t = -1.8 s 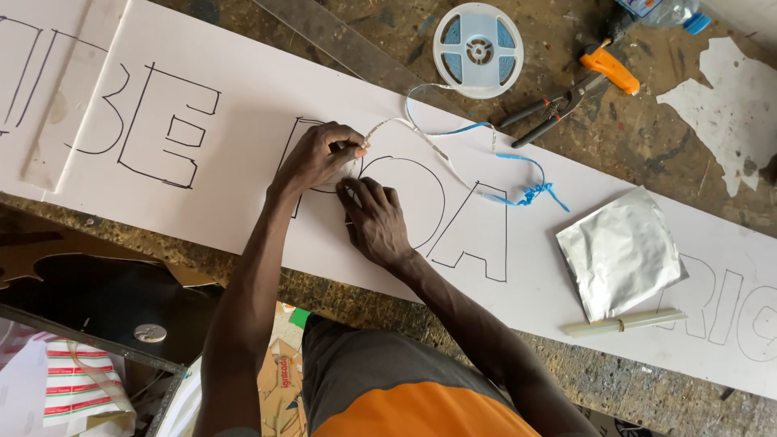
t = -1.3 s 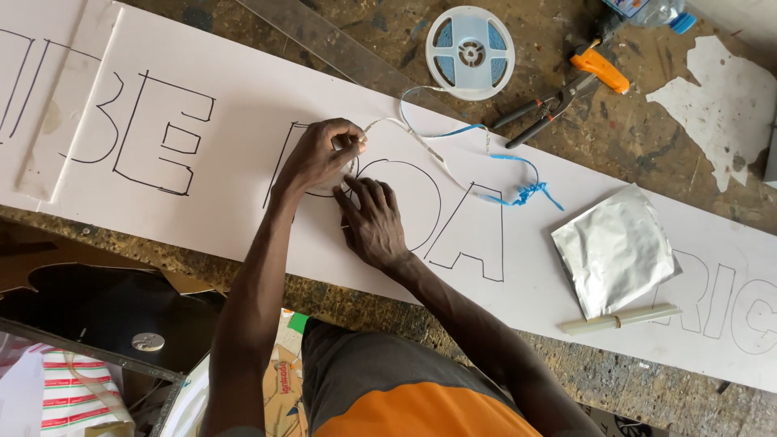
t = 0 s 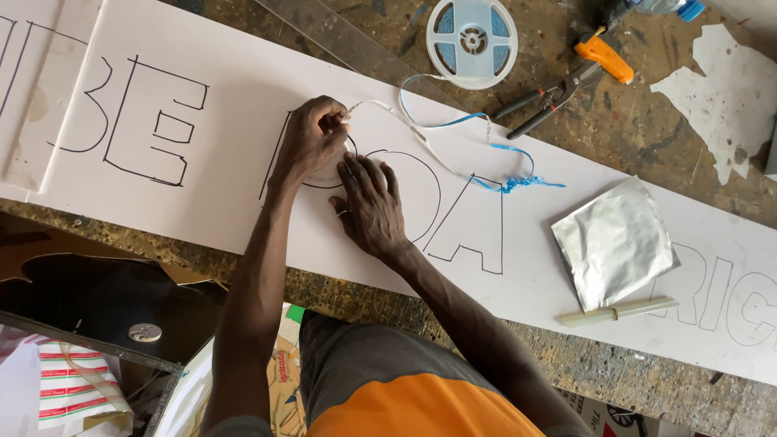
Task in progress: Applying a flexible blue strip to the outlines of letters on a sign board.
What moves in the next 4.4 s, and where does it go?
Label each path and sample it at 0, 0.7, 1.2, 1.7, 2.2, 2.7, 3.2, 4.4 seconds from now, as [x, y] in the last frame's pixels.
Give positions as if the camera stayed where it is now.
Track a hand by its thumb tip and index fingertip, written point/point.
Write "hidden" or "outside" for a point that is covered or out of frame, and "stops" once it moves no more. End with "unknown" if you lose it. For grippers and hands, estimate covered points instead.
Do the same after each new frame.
white LED strip: [370, 103] [361, 107] [328, 80] [327, 81] [312, 122] [293, 93] [290, 84] [291, 136]
blue peel-off backing tape: [517, 183] [517, 183] [517, 183] [517, 183] [517, 183] [517, 183] [517, 183] [369, 235]
left hand: [344, 127]/[344, 122] [334, 130]/[337, 121] [313, 116]/[306, 92] [309, 123]/[306, 92] [289, 111]/[268, 87] [285, 112]/[267, 87] [279, 113]/[266, 88] [279, 143]/[276, 134]
right hand: [330, 198]/[339, 164] [328, 196]/[341, 162] [332, 192]/[335, 154] [323, 188]/[329, 141] [321, 187]/[326, 149] [311, 181]/[313, 142] [296, 172]/[296, 128] [320, 257]/[299, 246]

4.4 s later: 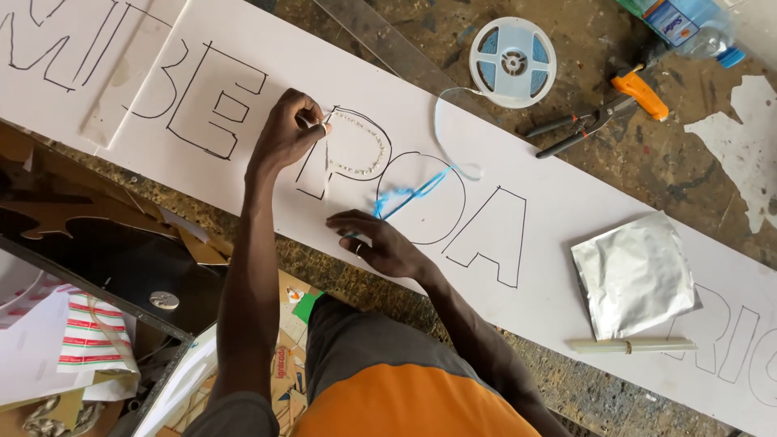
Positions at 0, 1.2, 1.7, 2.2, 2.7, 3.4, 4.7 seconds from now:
white LED strip: [333, 124] [322, 108] [289, 111] [324, 115] [325, 107] [325, 109] [324, 116]
blue peel-off backing tape: [401, 198] [308, 212] [308, 212] [306, 192] [301, 173] [296, 162] [300, 163]
left hand: [321, 129]/[320, 120] [308, 103]/[308, 89] [264, 102]/[245, 100] [323, 114]/[320, 117] [323, 106]/[314, 120] [311, 108]/[296, 106] [317, 125]/[325, 122]
right hand: [343, 237]/[325, 224] [337, 121]/[328, 104] [343, 122]/[327, 113] [331, 124]/[330, 109] [333, 117]/[330, 100] [336, 116]/[333, 112] [330, 110]/[331, 111]

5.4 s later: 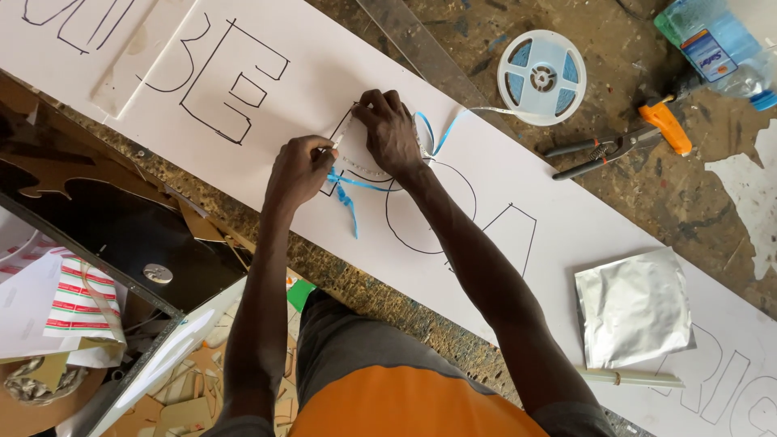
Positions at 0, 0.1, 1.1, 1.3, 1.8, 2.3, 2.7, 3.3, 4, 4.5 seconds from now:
white LED strip: [342, 135] [338, 135] [327, 152] [328, 155] [333, 149] [329, 155] [314, 183] [314, 188] stops
blue peel-off backing tape: [342, 192] [339, 193] [334, 194] [333, 194] [327, 195] [347, 250] [340, 254] [337, 257] [339, 256] [349, 282]
left hand: [333, 154]/[335, 146] [329, 161]/[328, 151] [302, 184]/[311, 182] [303, 187]/[310, 181] [306, 182]/[310, 179] [304, 194]/[311, 184] [303, 199]/[296, 173] [311, 197]/[297, 178] [309, 193]/[299, 172] [291, 185]/[316, 193]
right hand: [366, 113]/[357, 117] [364, 113]/[357, 116] [378, 138]/[347, 117] [361, 143]/[337, 138] [342, 181]/[314, 176] [365, 239]/[338, 242] [325, 203]/[313, 196] [312, 209]/[306, 209] [317, 220]/[307, 207] [315, 220]/[304, 200]

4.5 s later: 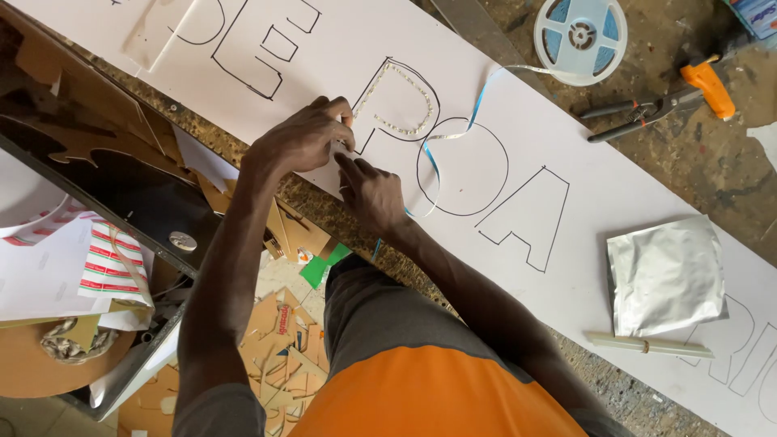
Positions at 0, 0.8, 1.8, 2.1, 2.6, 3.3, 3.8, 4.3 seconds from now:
blue peel-off backing tape: [379, 243] [363, 212] [359, 210] [368, 208] stops
left hand: [324, 143]/[348, 152] [339, 143]/[351, 140] [330, 145]/[343, 144] [343, 137]/[347, 135] [344, 138]/[345, 135] [342, 136]/[340, 137] [337, 140]/[337, 134] [352, 148]/[353, 142]
right hand: [346, 180]/[336, 158] [350, 164]/[339, 146] [355, 172]/[338, 169] [366, 163]/[357, 155] [373, 157]/[363, 152] [374, 163]/[364, 155] [370, 157]/[365, 151] [376, 159]/[371, 154]

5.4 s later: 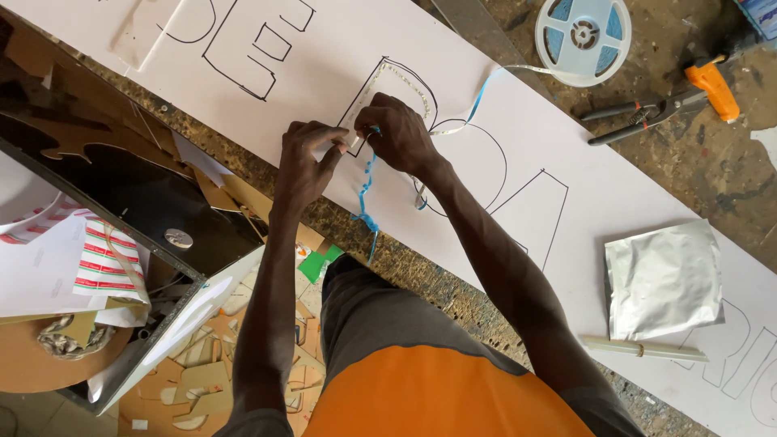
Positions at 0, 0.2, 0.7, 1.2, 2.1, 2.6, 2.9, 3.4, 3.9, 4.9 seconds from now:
white LED strip: [353, 138] [353, 137] [357, 134] [359, 128] [369, 115] [371, 118] [372, 117] [372, 117] [370, 116] [377, 108]
blue peel-off backing tape: [365, 200] [364, 198] [371, 190] [370, 177] [382, 143] stops
left hand: [346, 146]/[352, 139] [350, 141]/[349, 140] [349, 139]/[349, 138] [342, 140]/[342, 135] [363, 132]/[344, 129] [357, 141]/[350, 138] [357, 144]/[349, 138] [347, 144]/[354, 143] [350, 146]/[351, 141] [352, 148]/[369, 118]
right hand: [368, 134]/[362, 137] [366, 132]/[361, 136] [365, 132]/[356, 132] [374, 122]/[360, 118] [389, 93]/[376, 96] [402, 99]/[383, 103] [398, 92]/[386, 94] [400, 98]/[386, 101] [398, 93]/[385, 95] [401, 96]/[384, 95]

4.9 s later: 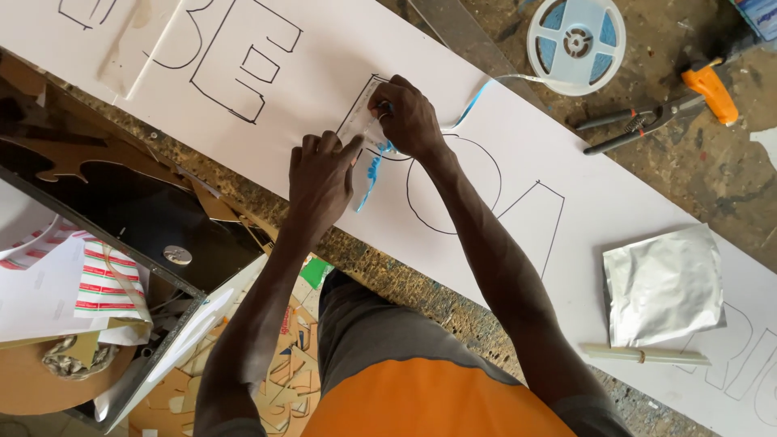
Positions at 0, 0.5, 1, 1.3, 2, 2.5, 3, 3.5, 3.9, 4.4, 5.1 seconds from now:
white LED strip: [368, 127] [383, 119] [386, 118] [377, 126] [377, 134] [365, 137] [362, 138] [372, 136] stops
blue peel-off backing tape: [375, 164] [425, 97] [540, 159] [551, 165] stops
left hand: [344, 168]/[360, 138] [349, 153]/[358, 147] [354, 138]/[360, 138] [364, 134]/[360, 130] [360, 133]/[373, 129] [344, 119]/[346, 111] [342, 140]/[347, 135] [357, 137]/[369, 139] [346, 143]/[362, 144] [350, 149]/[363, 141] [354, 147]/[365, 140]
right hand: [392, 114]/[374, 114] [454, 86]/[445, 66] [590, 118]/[584, 99] [395, 118]/[390, 104] [412, 144]/[381, 132] [415, 148]/[382, 134] [407, 145]/[381, 140] [406, 144]/[380, 140] [403, 146]/[379, 141] [395, 150]/[379, 139] [394, 152]/[374, 136]

